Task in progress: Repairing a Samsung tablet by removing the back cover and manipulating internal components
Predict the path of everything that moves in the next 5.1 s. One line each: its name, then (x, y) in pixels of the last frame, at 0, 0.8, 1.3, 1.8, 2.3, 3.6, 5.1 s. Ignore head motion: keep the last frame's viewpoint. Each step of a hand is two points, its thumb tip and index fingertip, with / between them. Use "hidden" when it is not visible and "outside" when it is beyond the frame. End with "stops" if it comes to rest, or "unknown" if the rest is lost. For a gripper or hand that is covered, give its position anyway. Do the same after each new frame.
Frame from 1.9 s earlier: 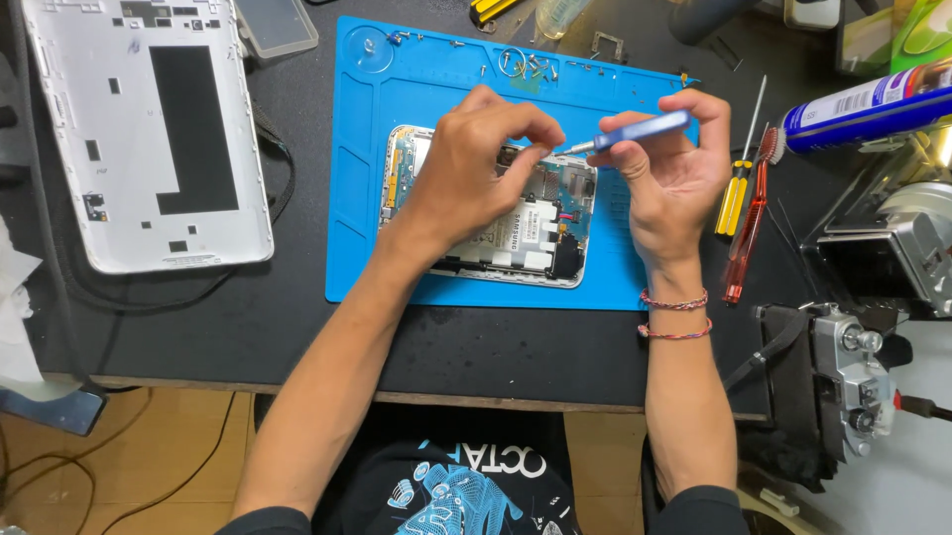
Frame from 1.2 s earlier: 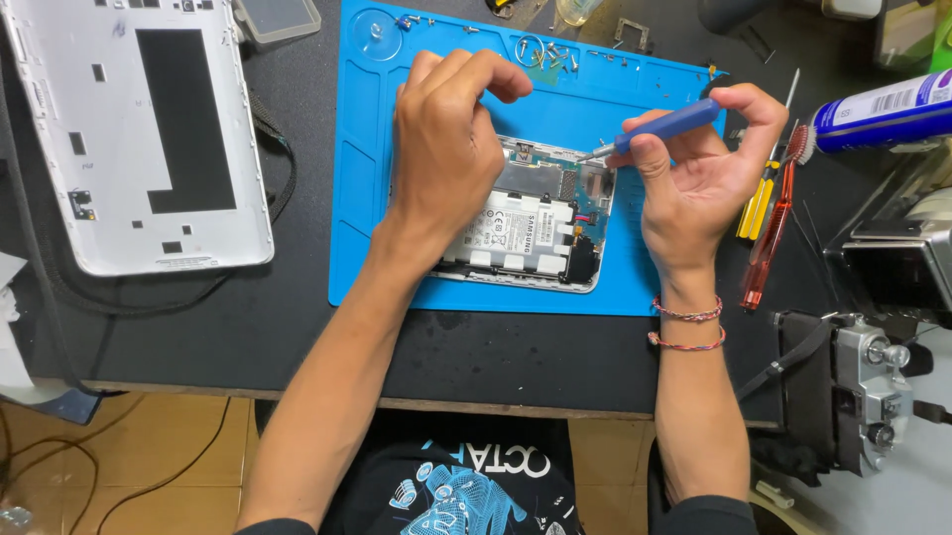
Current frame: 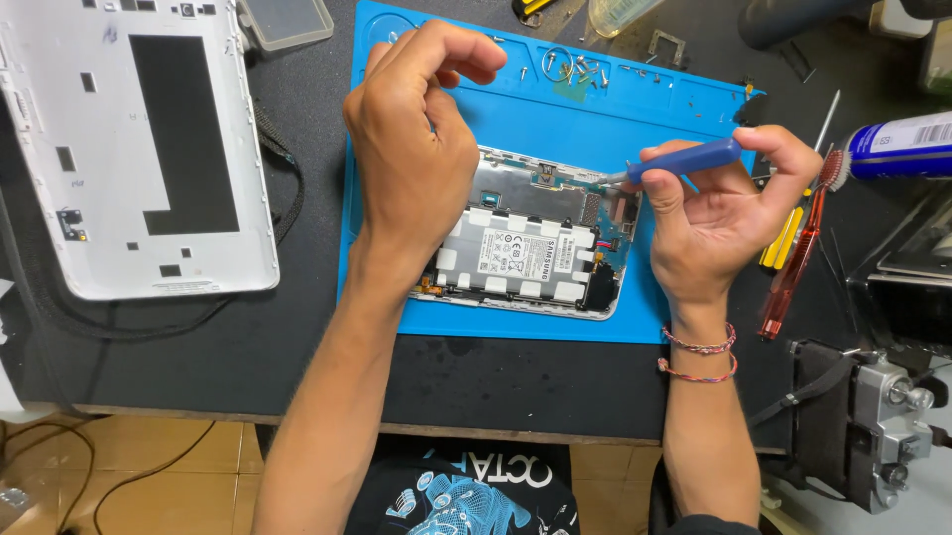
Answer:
blue-handled precision screwdriver: (672, 163) (673, 165) (663, 155) (659, 142) (673, 144) (638, 168) (629, 181)
left hand: (423, 103)/(497, 66) (409, 92)/(482, 62) (443, 114)/(502, 86) (471, 115)/(520, 90) (479, 88)/(530, 81) (524, 149)/(576, 141) (536, 143)/(600, 141)
right hand: (653, 164)/(738, 147) (653, 163)/(740, 145) (647, 158)/(730, 137) (641, 147)/(726, 126) (654, 150)/(734, 120) (613, 185)/(688, 170) (627, 182)/(653, 171)

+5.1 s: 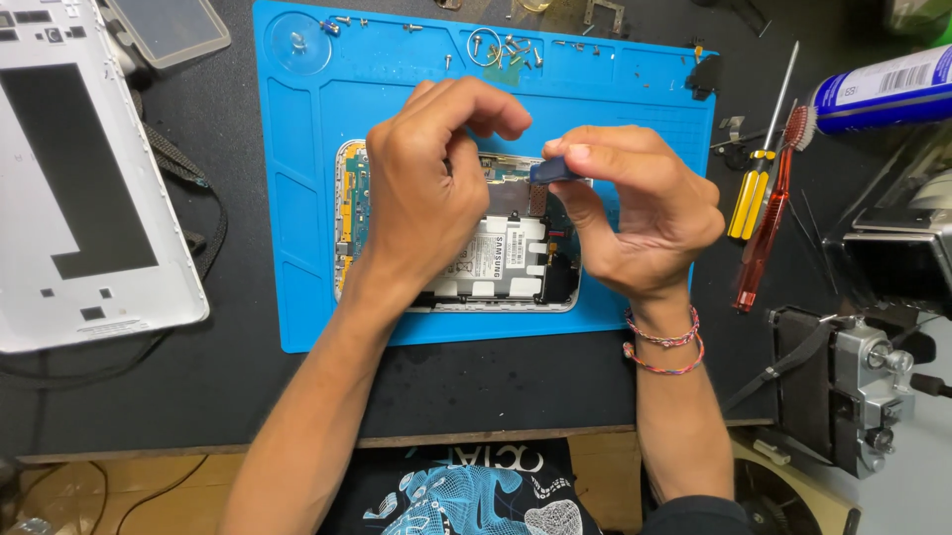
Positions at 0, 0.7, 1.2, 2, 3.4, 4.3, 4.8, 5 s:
blue-handled precision screwdriver: (555, 171) (552, 175) (549, 182) (551, 176) (571, 187) (574, 185) (588, 192) (572, 195)
left hand: (454, 138)/(519, 129) (457, 144)/(517, 140) (459, 154)/(518, 150) (543, 192)/(553, 162) (573, 193)/(572, 139) (562, 200)/(592, 112) (562, 195)/(574, 135) (544, 212)/(558, 117)
right hand: (556, 171)/(576, 158) (547, 182)/(575, 165) (557, 179)/(559, 163) (571, 160)/(561, 152) (557, 194)/(597, 166) (576, 170)/(576, 163) (564, 191)/(595, 151) (541, 196)/(591, 152)

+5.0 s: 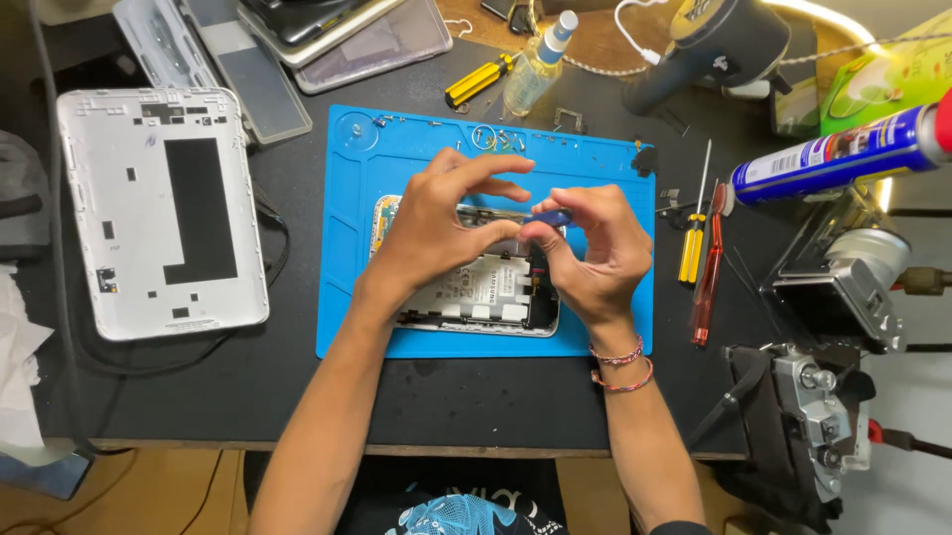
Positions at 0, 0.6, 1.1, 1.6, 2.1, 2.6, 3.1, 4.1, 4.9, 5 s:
blue-handled precision screwdriver: (544, 218) (537, 212) (528, 210) (522, 215) (529, 217) (529, 206) (554, 194) (544, 199) (536, 213) (536, 208)
left hand: (527, 235)/(533, 169) (457, 179)/(480, 173) (455, 181)/(480, 176) stops
right hand: (524, 221)/(555, 190) (524, 211)/(561, 194) (522, 216)/(546, 192) (510, 222)/(530, 201) (522, 217)/(543, 193) (518, 220)/(552, 186) (543, 204)/(584, 161) (528, 209)/(565, 170) (524, 216)/(549, 186) (526, 214)/(547, 185)

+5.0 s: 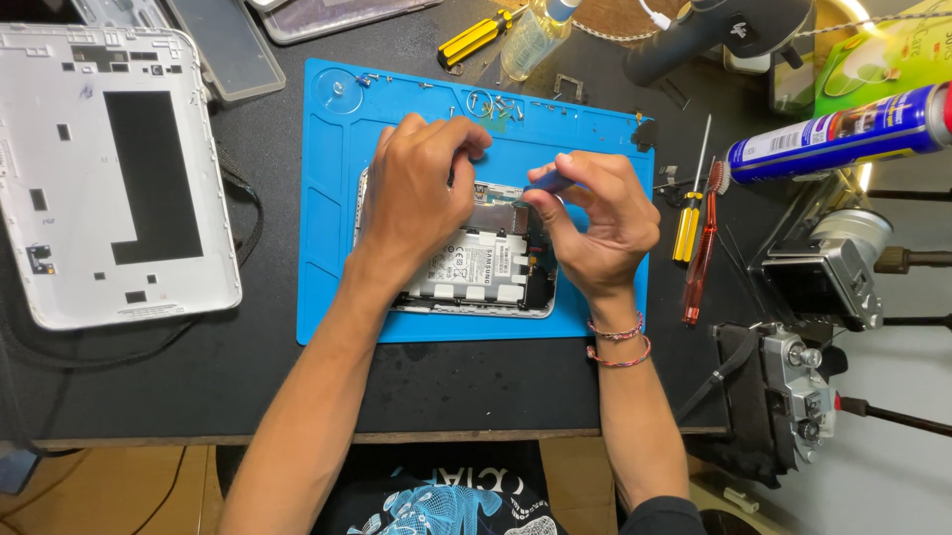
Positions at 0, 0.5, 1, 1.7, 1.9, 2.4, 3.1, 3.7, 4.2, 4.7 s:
blue-handled precision screwdriver: (547, 183) (553, 183) (545, 188) (544, 191) (554, 188) (542, 196) (528, 205) (543, 200) (530, 209) (524, 197)
right hand: (535, 189)/(561, 157) (535, 189)/(565, 152) (531, 195)/(555, 159) (516, 203)/(545, 169) (536, 190)/(546, 163) (533, 197)/(517, 178) (520, 198)/(526, 203) (537, 193)/(534, 198) (521, 206)/(529, 207) (521, 206)/(524, 202)

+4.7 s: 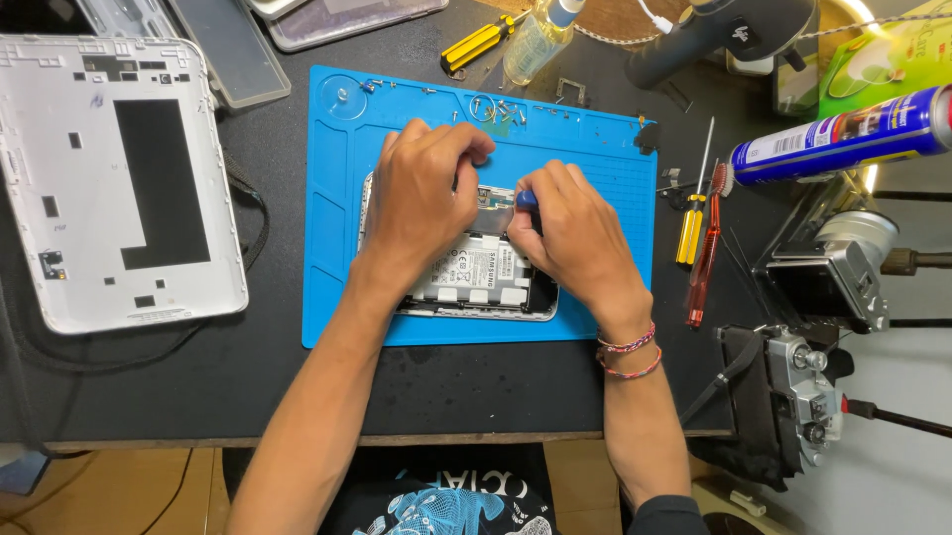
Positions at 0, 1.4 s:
blue-handled precision screwdriver: (525, 201) (560, 181)
right hand: (522, 209)/(525, 205) (559, 182)/(551, 167)

